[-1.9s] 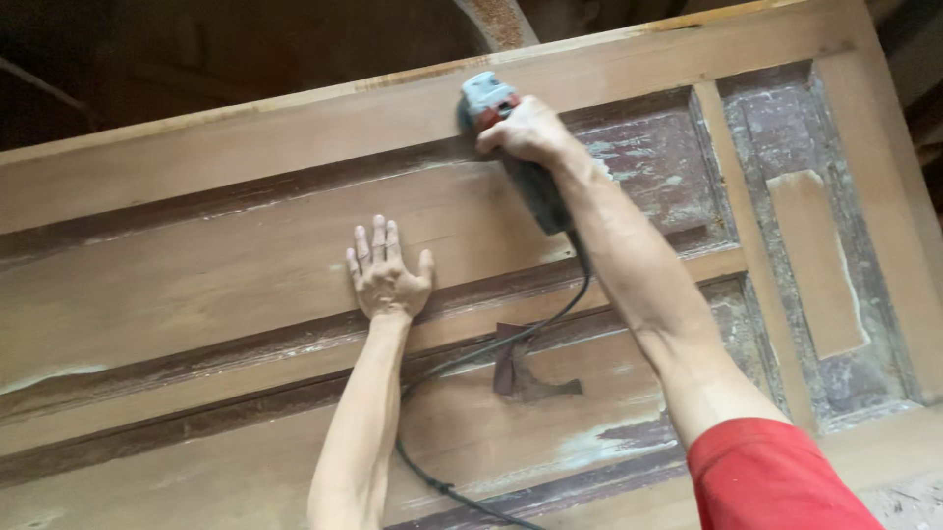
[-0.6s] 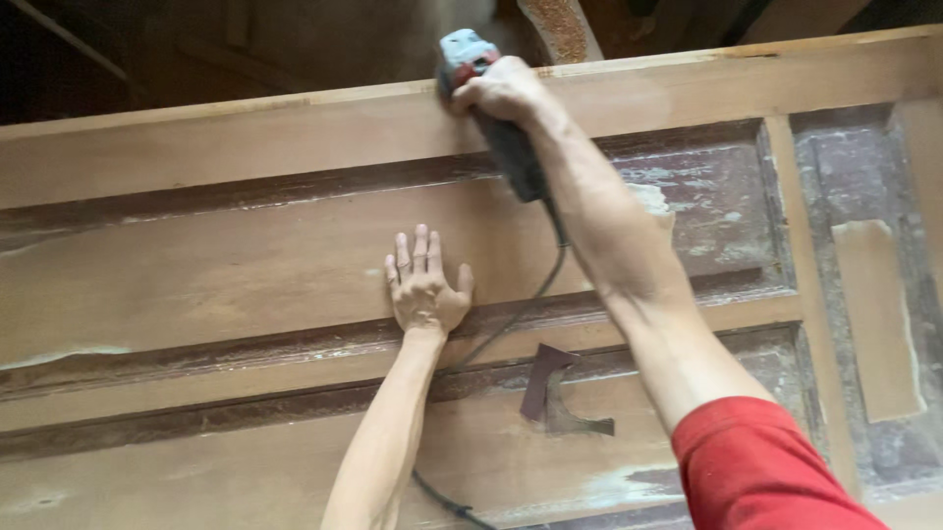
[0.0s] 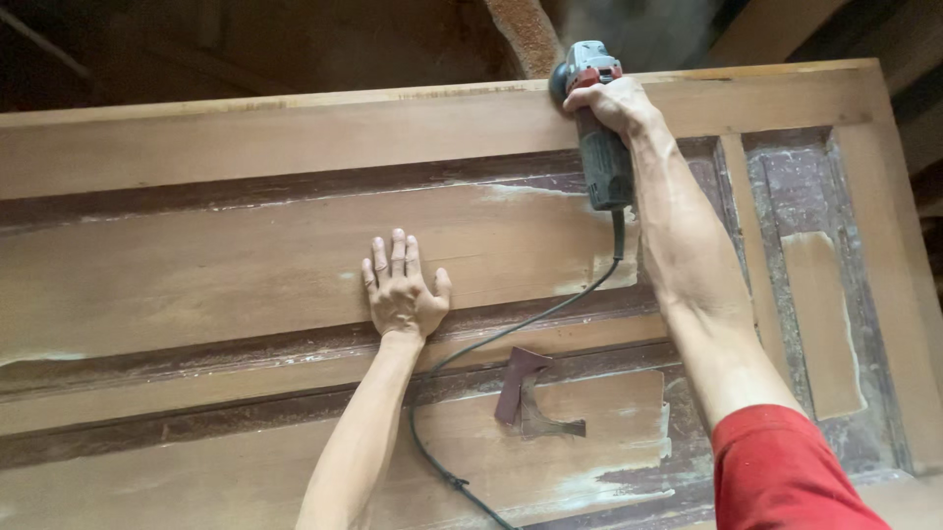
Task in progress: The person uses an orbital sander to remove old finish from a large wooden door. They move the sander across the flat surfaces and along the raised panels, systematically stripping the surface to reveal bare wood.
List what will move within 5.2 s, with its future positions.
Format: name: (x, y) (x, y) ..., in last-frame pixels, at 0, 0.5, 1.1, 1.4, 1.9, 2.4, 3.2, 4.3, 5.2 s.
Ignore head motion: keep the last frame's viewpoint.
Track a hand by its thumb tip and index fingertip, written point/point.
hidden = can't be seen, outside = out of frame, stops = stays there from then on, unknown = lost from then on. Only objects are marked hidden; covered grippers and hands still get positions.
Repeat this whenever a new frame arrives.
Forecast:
gray and red corded sander: (597, 125) (484, 125) (350, 137) (294, 137) (203, 132) (304, 144) (580, 144) (712, 153) (594, 181)
left hand: (438, 275)/(408, 239) (442, 276)/(412, 238) (448, 283)/(416, 243) (455, 282)/(418, 244) (455, 284)/(429, 248) (441, 276)/(416, 239) (525, 271)/(480, 226) (531, 270)/(495, 229) (530, 263)/(500, 225)
right hand: (570, 108)/(586, 104) (451, 111)/(467, 104) (308, 128)/(330, 118) (244, 129)/(276, 119) (146, 127)/(184, 115) (261, 135)/(277, 131) (554, 129)/(563, 123) (688, 138)/(695, 133) (561, 177)/(570, 163)

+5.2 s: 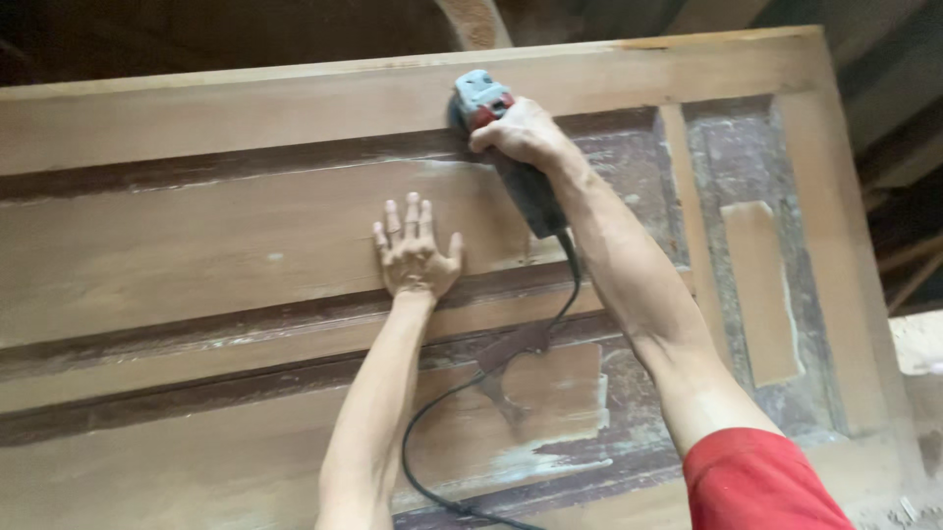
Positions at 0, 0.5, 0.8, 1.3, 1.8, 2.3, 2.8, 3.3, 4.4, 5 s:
gray and red corded sander: (511, 152) (682, 140) (632, 140) (444, 161) (312, 144) (485, 113) (348, 105) (409, 111) (763, 151) (642, 172)
left hand: (455, 239)/(423, 200) (451, 239)/(422, 204) (450, 237)/(421, 201) (453, 238)/(423, 201) (450, 238)/(419, 208) (450, 246)/(419, 207) (447, 246)/(420, 211) (465, 250)/(423, 206) (618, 258)/(585, 208) (621, 258)/(596, 213)
right hand: (476, 147)/(488, 133) (653, 122)/(660, 111) (605, 127)/(615, 120) (408, 157)/(422, 140) (268, 144)/(281, 123) (444, 94)/(457, 78) (308, 100)/(327, 89) (373, 101)/(383, 91) (737, 132)/(748, 125) (619, 169)/(624, 150)

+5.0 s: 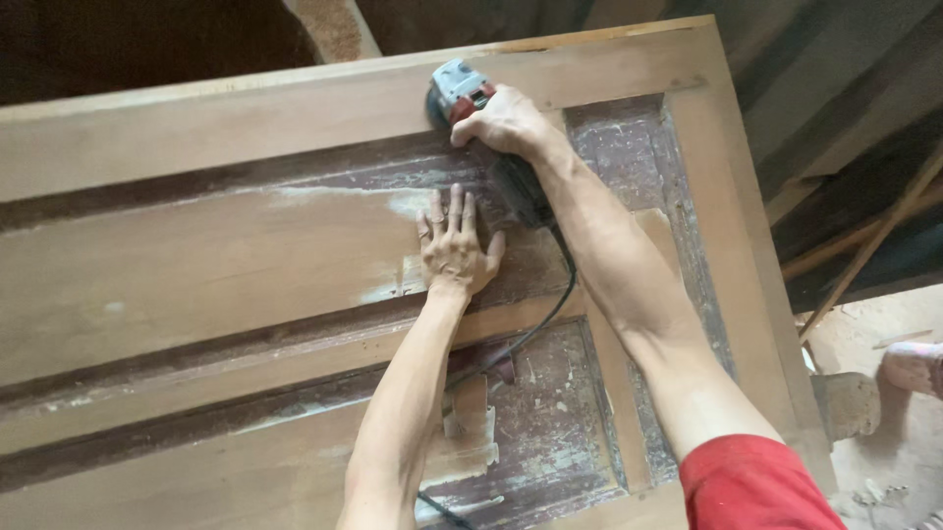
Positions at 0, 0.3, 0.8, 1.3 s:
gray and red corded sander: (492, 141) (557, 138) (709, 120) (659, 116)
right hand: (460, 140)/(474, 119) (520, 131)/(529, 118) (682, 104)/(696, 95) (632, 102)/(643, 95)

